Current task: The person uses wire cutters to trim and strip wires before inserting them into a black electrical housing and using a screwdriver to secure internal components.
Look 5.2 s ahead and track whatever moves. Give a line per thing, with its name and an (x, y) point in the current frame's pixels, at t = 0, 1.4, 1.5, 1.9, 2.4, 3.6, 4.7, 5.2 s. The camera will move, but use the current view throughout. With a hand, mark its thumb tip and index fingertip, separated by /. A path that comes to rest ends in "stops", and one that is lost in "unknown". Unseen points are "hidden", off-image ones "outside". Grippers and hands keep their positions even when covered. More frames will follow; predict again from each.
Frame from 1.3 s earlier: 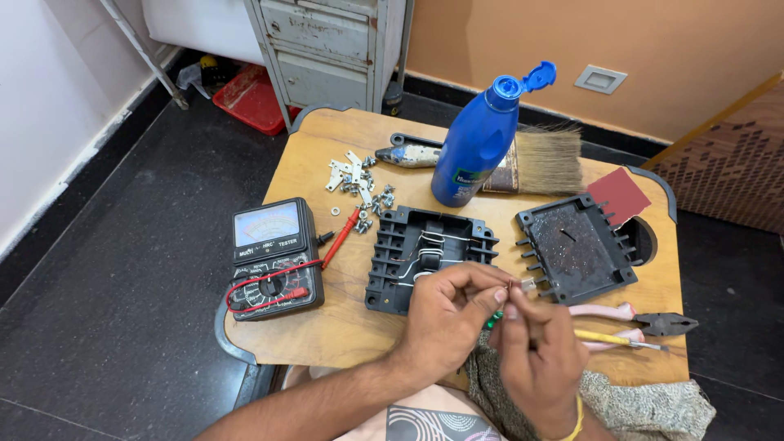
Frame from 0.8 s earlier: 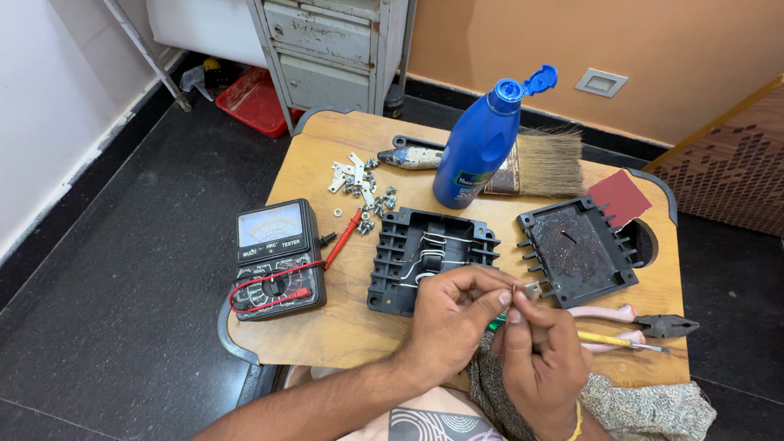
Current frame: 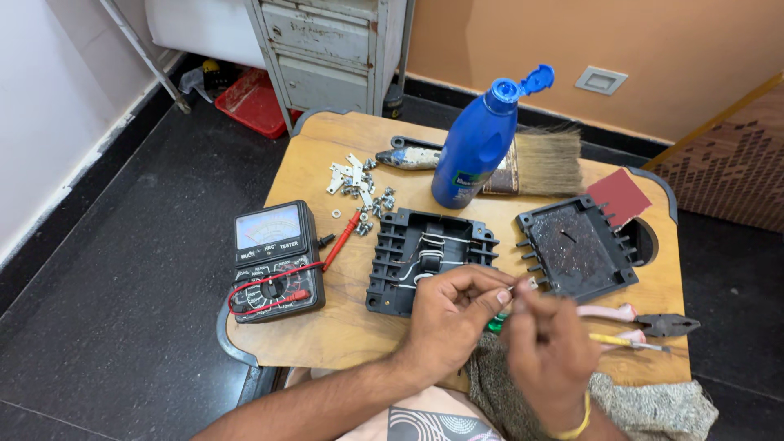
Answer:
right hand: (520, 301)/(524, 291) (527, 284)/(522, 265) (520, 295)/(517, 276) (522, 289)/(519, 272) (516, 292)/(518, 273) (527, 294)/(533, 266) (525, 299)/(529, 275) (525, 297)/(531, 273)

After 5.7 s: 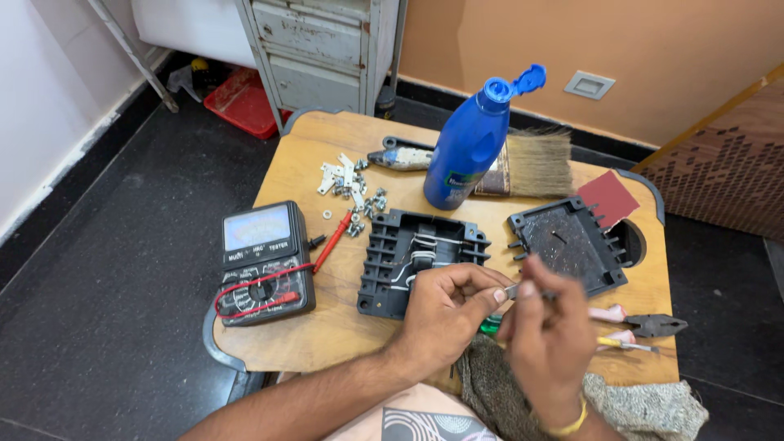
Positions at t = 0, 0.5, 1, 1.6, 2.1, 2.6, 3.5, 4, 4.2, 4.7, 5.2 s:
small flat metal terminal strip: (512, 292) (515, 283) (518, 286) (520, 284) (517, 286) hidden hidden hidden (519, 295) (500, 280) (486, 269)
left hand: (498, 296)/(506, 294) (498, 293)/(507, 288) (501, 295)/(510, 290) (500, 293)/(506, 291) (497, 297)/(504, 295) (495, 299)/(505, 299) (497, 295)/(505, 291) (495, 293)/(502, 290) (498, 297)/(505, 293) (483, 288)/(494, 284) (469, 285)/(478, 272)
right hand: (521, 291)/(524, 269) (522, 292)/(525, 269) (524, 290)/(527, 268) (512, 302)/(510, 277) (508, 301)/(505, 275) (506, 299)/(507, 271) (510, 294)/(511, 268) (506, 296)/(504, 272) (531, 279)/(536, 246) (518, 279)/(524, 262) (578, 331)/(581, 317)

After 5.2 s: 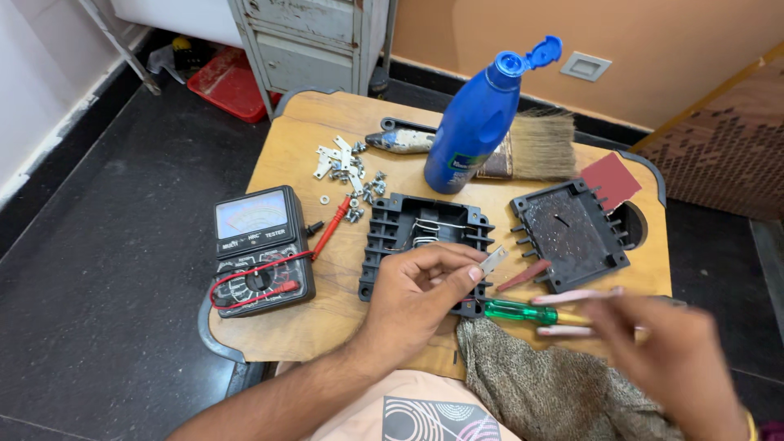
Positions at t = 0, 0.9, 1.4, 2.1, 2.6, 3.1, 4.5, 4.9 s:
small flat metal terminal strip: (492, 260) (515, 301) hidden hidden hidden hidden (483, 341) (483, 340)
grey knitted cloth: (564, 386) (608, 400) (604, 390) (575, 391) (567, 394) (566, 396) (555, 405) (549, 384)
left hand: (475, 276)/(484, 263) (496, 314)/(500, 309) (512, 336)/(512, 334) (535, 367)/(513, 365) (532, 345)/(529, 340) (530, 347)/(527, 334) (460, 345)/(464, 332) (461, 347)/(470, 331)
right hand: (582, 322)/(584, 307) (507, 361)/(507, 341) (531, 337)/(539, 316) (560, 337)/(555, 320) (543, 346)/(544, 325) (542, 349)/(534, 316) (498, 381)/(503, 365) (504, 341)/(495, 349)

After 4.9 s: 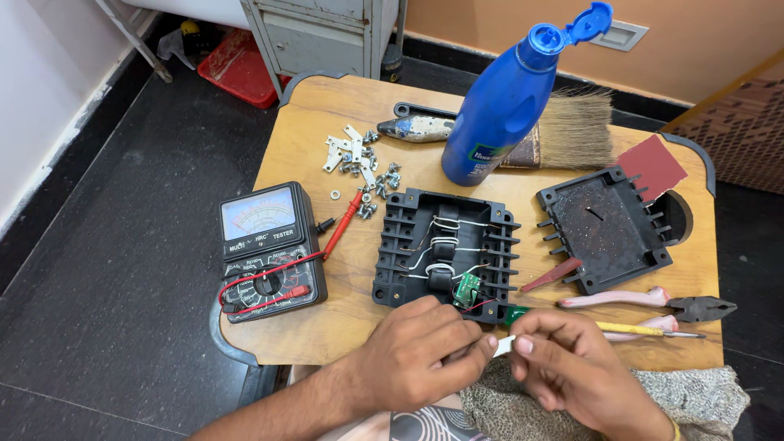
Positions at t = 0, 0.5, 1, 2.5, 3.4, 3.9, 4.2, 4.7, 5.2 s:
small flat metal terminal strip: (503, 347) (541, 286) (534, 296) (523, 319) (515, 325) (516, 326) (513, 327) hidden hidden
black electrical housing with coils and circuit board: (445, 254) (445, 254) (445, 254) (451, 256) (447, 262) (452, 263) (446, 262) (438, 269) (439, 268)
left hand: (480, 358)/(490, 342) (488, 341)/(479, 292) (466, 316)/(479, 293) (451, 307)/(450, 285) (460, 304)/(459, 288) (448, 302)/(455, 279) (447, 308)/(453, 274) (436, 313)/(435, 286) (447, 308)/(442, 275)
right hand: (526, 344)/(517, 352) (568, 284)/(555, 283) (556, 296)/(548, 303) (544, 323)/(542, 322) (534, 324)/(535, 324) (535, 327)/(537, 327) (533, 328)/(533, 328) (510, 349)/(516, 337) (479, 389)/(484, 369)

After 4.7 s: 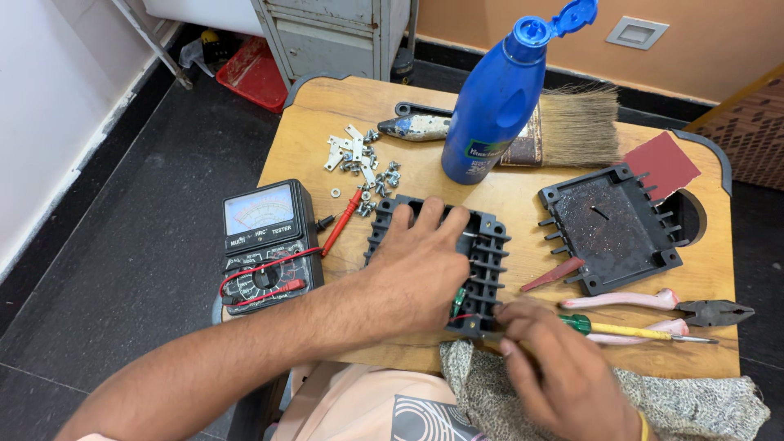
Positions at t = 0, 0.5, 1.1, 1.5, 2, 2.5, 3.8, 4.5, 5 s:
left hand: (432, 307)/(432, 280) (443, 303)/(439, 270) (435, 300)/(435, 274) (437, 298)/(433, 274) (433, 297)/(429, 280) (435, 299)/(430, 273) (424, 294)/(452, 272) (426, 305)/(449, 298) (426, 315)/(454, 300)
right hand: (506, 344)/(512, 331) (476, 383)/(480, 363) (478, 384)/(481, 365) (481, 376)/(482, 362) (579, 284)/(578, 301) (448, 299)/(458, 290) (471, 301)/(479, 294) (483, 330)/(491, 307) (483, 334)/(487, 320)

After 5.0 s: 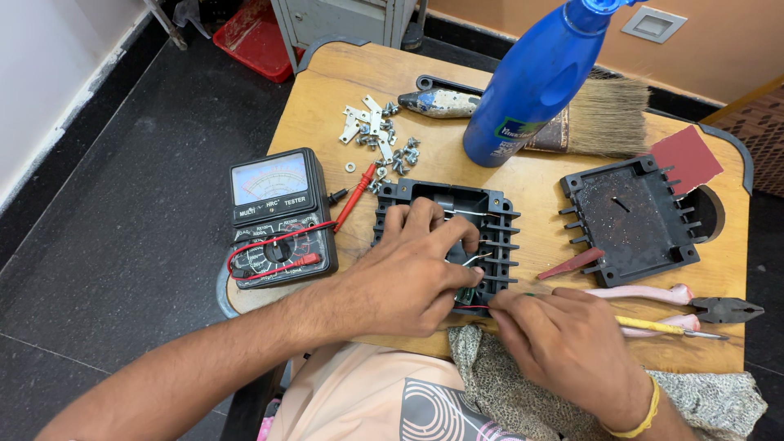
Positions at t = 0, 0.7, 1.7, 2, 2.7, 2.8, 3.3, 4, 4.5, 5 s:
left hand: (443, 298)/(472, 284) (474, 296)/(468, 280) (475, 280)/(471, 263) (451, 288)/(472, 265) (443, 308)/(474, 272) (448, 310)/(481, 272) (447, 301)/(472, 270) (448, 296)/(461, 272) (464, 273)/(466, 272) (474, 280)/(474, 270)
right hand: (498, 320)/(504, 307) (498, 293)/(493, 270) (559, 291)/(548, 294) (520, 311)/(517, 298) (486, 325)/(484, 295) stops

